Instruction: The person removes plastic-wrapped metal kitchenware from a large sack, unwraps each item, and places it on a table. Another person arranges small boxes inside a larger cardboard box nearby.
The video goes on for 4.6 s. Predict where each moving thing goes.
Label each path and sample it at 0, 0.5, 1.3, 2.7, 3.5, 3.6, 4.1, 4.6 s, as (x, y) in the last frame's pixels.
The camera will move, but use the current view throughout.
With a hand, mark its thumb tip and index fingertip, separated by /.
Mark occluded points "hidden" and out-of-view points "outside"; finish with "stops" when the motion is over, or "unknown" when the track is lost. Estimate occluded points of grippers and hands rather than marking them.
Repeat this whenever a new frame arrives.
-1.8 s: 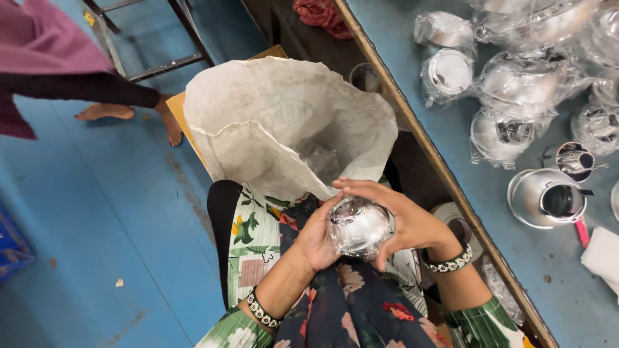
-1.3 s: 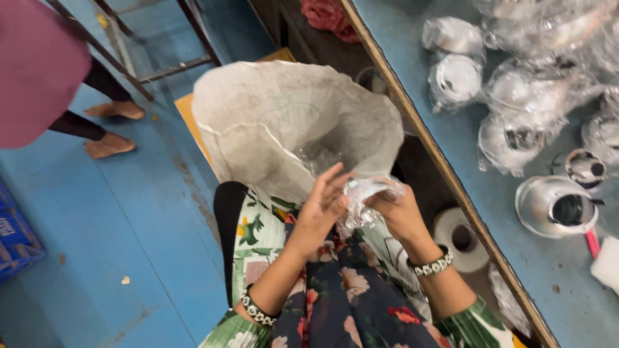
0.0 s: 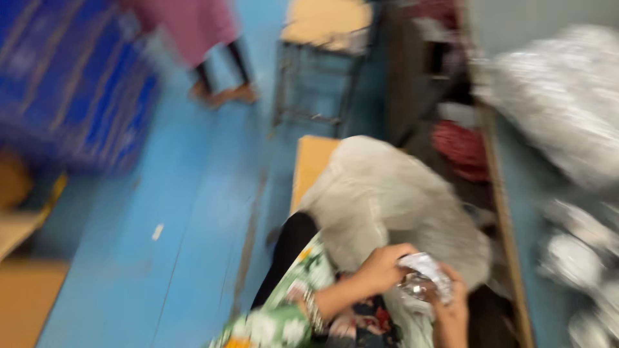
silver metal dome bowl: (424, 278) (414, 243) (423, 242) (409, 271) (448, 280) (448, 285) (436, 284) (432, 272)
clear plastic wrapper: (422, 280) (415, 241) (422, 244) (406, 272) (446, 279) (446, 284) (433, 283) (425, 266)
left hand: (410, 271)/(416, 262) (407, 240)/(404, 224) (414, 235)/(410, 228) (395, 239)/(397, 239) (433, 274)/(442, 260) (436, 283)/(444, 266) (428, 271)/(426, 265) (416, 242)/(413, 242)
right hand: (429, 286)/(439, 268) (423, 235)/(420, 223) (414, 243)/(416, 230) (435, 266)/(420, 255) (417, 300)/(462, 257) (420, 306)/(457, 260) (420, 312)/(436, 258) (412, 290)/(449, 254)

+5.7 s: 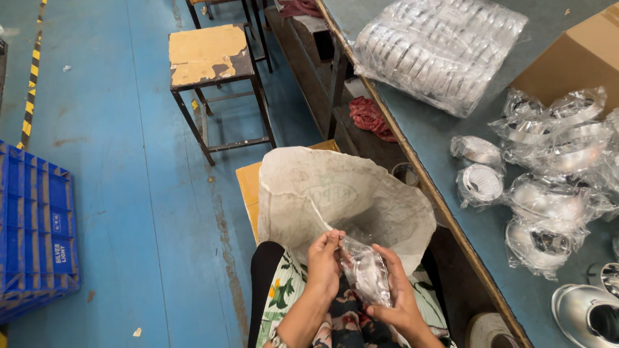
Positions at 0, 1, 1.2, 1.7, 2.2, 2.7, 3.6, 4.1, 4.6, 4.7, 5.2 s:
silver metal dome bowl: (369, 276) (380, 280) (353, 260) (365, 259) (396, 273) (421, 285) (486, 301) outside outside outside outside
clear plastic wrapper: (362, 268) (362, 289) (356, 284) (343, 272) (366, 289) (380, 274) (342, 227) (341, 238) stops
left hand: (332, 233)/(340, 236) (351, 265)/(354, 263) (356, 256)/(357, 256) (335, 244)/(336, 247) (368, 255)/(369, 254) (362, 254)/(366, 256) (326, 241)/(336, 225) (328, 268)/(332, 254) (322, 268)/(326, 257) stops
right hand: (370, 312)/(372, 247) (385, 284)/(406, 252) (371, 278)/(397, 240) (398, 267)/(402, 241) (408, 280)/(407, 246) (423, 266)/(422, 253) (486, 284)/(474, 268) outside outside outside outside

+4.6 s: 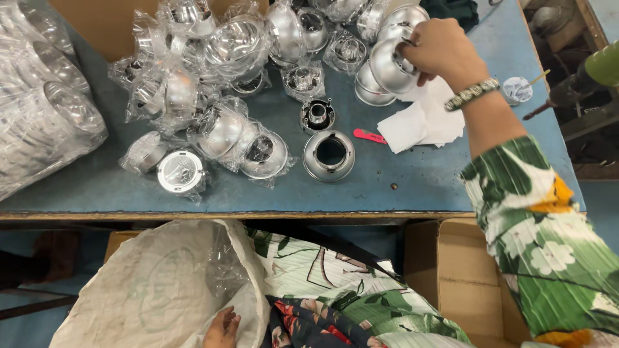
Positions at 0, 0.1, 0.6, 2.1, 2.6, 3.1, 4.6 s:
silver metal dome bowl: (392, 66) (381, 66) (363, 89) stops
silver metal dome bowl: (221, 131) (221, 131) (221, 131) (227, 119) (214, 64) hidden (241, 307)
silver metal dome bowl: hidden hidden hidden (228, 126) (217, 70) hidden (247, 309)
clear plastic wrapper: hidden hidden hidden (230, 120) (217, 66) hidden (244, 307)
large white woven sack: (164, 288) (164, 288) (164, 288) (164, 288) (164, 288) outside (140, 330)
left hand: (242, 310)/(234, 298) (240, 310)/(232, 298) (238, 311)/(232, 300) (242, 283)/(236, 267) (246, 279)/(233, 265) (233, 328)/(207, 314) (234, 301)/(222, 305)
right hand: (394, 52)/(412, 63) (384, 50)/(413, 63) (349, 71)/(363, 52) (245, 98)/(226, 99) (264, 65)/(235, 41) unknown

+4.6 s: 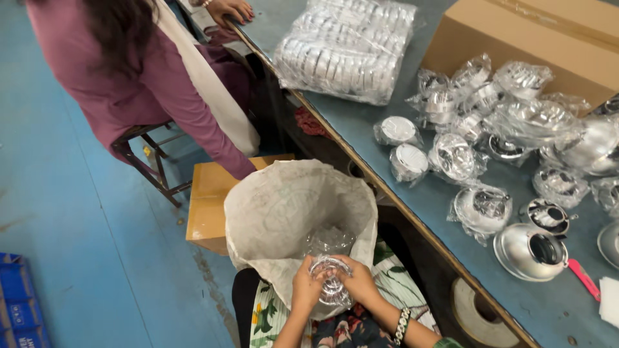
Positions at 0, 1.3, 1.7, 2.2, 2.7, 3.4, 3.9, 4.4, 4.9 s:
silver metal dome bowl: (330, 279) (334, 278) (334, 272) (336, 263) (313, 258) (321, 269) (317, 266) (508, 242) (542, 250)
silver metal dome bowl: (331, 285) (334, 282) (334, 275) (336, 266) (330, 263) (322, 278) (314, 286) (321, 275) (318, 269)
clear plastic wrapper: (331, 282) (331, 275) (333, 269) (334, 260) (328, 253) (321, 272) (313, 288) (320, 269) (316, 265)
left hand: (330, 271)/(320, 263) (324, 262)/(320, 258) (324, 258)/(322, 254) (318, 254)/(323, 248) (303, 251)/(310, 247) (305, 261)/(308, 254) (305, 270)/(307, 263) (313, 270)/(312, 263) (305, 266)/(304, 259)
right hand: (335, 272)/(332, 258) (337, 263)/(333, 250) (342, 252)/(338, 247) (354, 230)/(345, 238) (341, 235)/(337, 238) (322, 259)/(323, 253) (335, 248)/(327, 243) (499, 263)/(535, 243) (500, 253)/(538, 227)

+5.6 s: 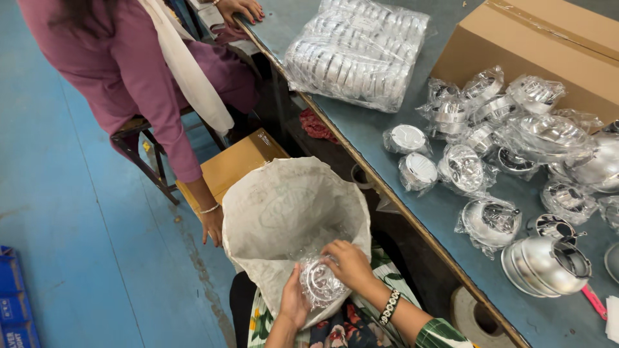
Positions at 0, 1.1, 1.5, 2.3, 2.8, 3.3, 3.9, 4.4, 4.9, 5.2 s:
silver metal dome bowl: (322, 281) (315, 271) (310, 255) (346, 253) (355, 277) (357, 271) (346, 283) (345, 297) (348, 296) (350, 301)
clear plastic wrapper: (321, 276) (372, 255) (363, 295) (377, 290) (367, 328) (362, 314) (354, 322) (366, 341) (360, 341) (372, 342)
clear plastic wrapper: (322, 283) (315, 269) (313, 254) (349, 252) (355, 275) (357, 271) (346, 281) (345, 297) (348, 296) (350, 301)
left hand: (298, 265)/(310, 263) (305, 271)/(296, 266) (303, 254)/(293, 247) (339, 246)/(330, 237) (351, 270)/(345, 246) (347, 265)/(346, 253) (342, 282)/(339, 262) (342, 283)/(340, 277) (346, 283)/(340, 276) (346, 308)/(345, 283)
right hand: (324, 261)/(325, 252) (379, 253)/(373, 253) (362, 284)/(367, 290) (391, 280)/(399, 279) (358, 282)/(362, 257) (358, 267)/(361, 263) (350, 284)/(350, 287) (340, 290)/(335, 283) (349, 279)/(353, 287) (353, 283)/(356, 300)

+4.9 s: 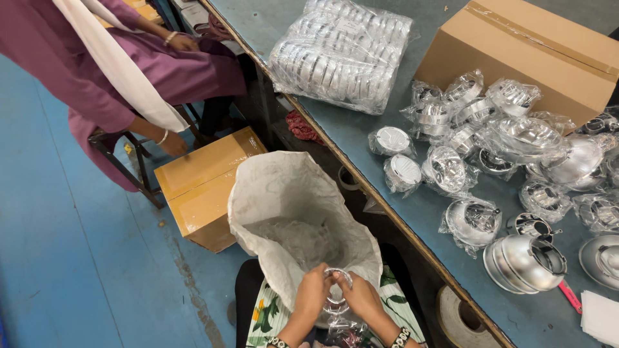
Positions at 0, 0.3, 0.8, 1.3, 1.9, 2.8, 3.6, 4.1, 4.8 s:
silver metal dome bowl: (336, 290) (337, 295) (332, 298) (337, 292) (338, 296) (348, 278) (350, 274) (397, 282) (549, 273)
clear plastic wrapper: (348, 333) (360, 333) (351, 334) (354, 330) (365, 334) (375, 330) (357, 338) outside (556, 338)
clear plastic wrapper: (336, 290) (337, 295) (332, 298) (337, 290) (336, 293) (343, 267) (338, 266) (312, 265) (321, 286)
left hand: (334, 277)/(327, 271) (334, 302)/(333, 277) (338, 299)/(329, 285) (331, 285)/(324, 267) (326, 265)/(331, 270) (321, 247)/(326, 247) (344, 255)/(344, 251) (296, 237)/(296, 239) (317, 255)/(317, 256)
right hand: (336, 273)/(341, 281) (341, 276)/(344, 294) (337, 278)/(344, 290) (342, 270)/(349, 297) (337, 292)/(339, 299) (350, 285)/(367, 266) (348, 295)/(345, 296) (423, 312)/(404, 294) (581, 271)/(586, 277)

